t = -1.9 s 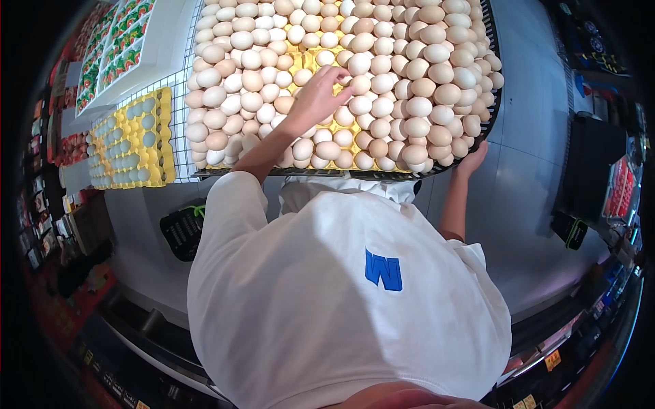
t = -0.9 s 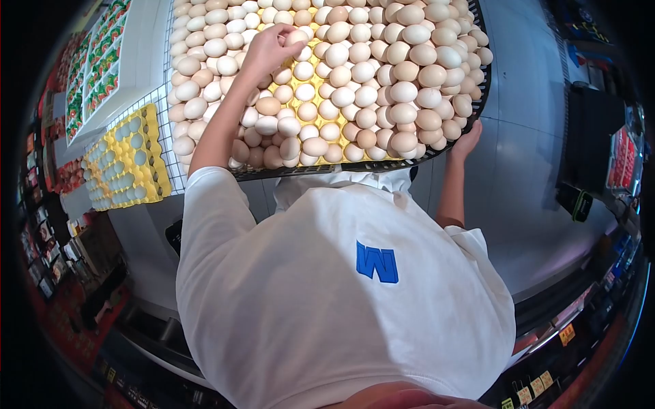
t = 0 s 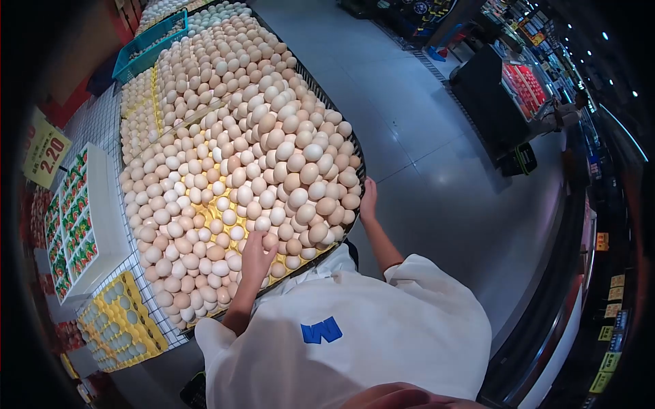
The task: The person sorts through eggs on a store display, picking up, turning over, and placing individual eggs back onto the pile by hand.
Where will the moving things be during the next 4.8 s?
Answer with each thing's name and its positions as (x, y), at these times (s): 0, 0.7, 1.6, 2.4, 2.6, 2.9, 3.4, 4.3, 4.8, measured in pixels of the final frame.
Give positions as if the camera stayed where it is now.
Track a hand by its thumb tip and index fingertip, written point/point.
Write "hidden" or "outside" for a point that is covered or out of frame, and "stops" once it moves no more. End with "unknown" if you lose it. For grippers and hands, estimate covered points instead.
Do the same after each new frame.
light brown egg: (270, 241) (271, 243) (269, 244) (255, 232) (258, 239) stops
left hand: (276, 247)/(265, 236) (272, 248)/(265, 235) (271, 249)/(263, 234) (266, 237)/(257, 235) (243, 230)/(239, 228) (242, 234)/(240, 231) (240, 237)/(240, 235) stops

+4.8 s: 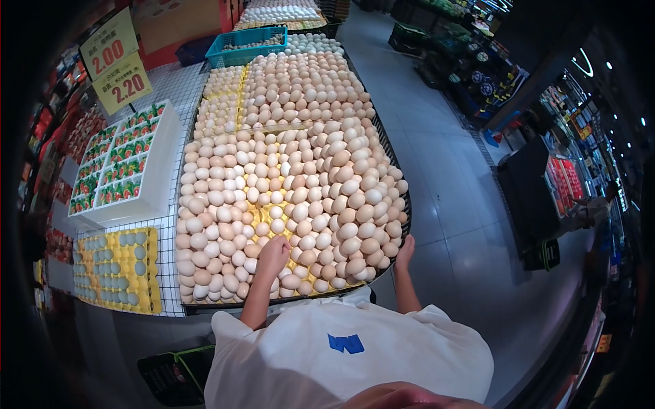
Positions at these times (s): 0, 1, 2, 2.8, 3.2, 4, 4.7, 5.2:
left hand: (285, 247)/(286, 248) (286, 253)/(284, 250) (234, 215)/(222, 206) (316, 268)/(300, 265) (322, 271)/(302, 274) (321, 265)/(305, 266) (307, 269)/(300, 267) (282, 268)/(280, 264)

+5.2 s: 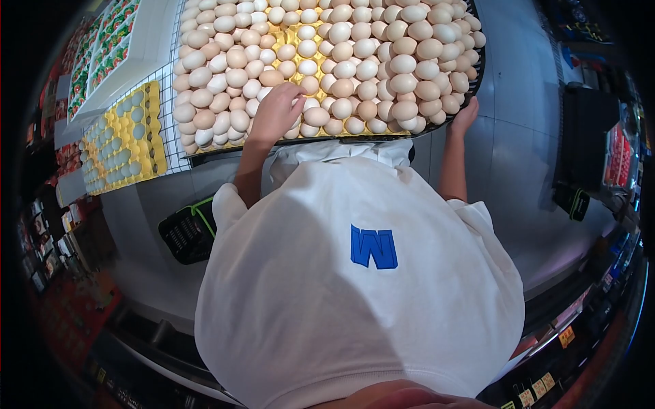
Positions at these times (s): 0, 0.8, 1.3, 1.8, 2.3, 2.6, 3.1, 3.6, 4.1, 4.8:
peach-coloured egg: (316, 117) (309, 52) outside outside outside outside outside outside stops
left hand: (305, 99)/(303, 95) (316, 60)/(313, 44) outside outside outside outside outside outside outside outside

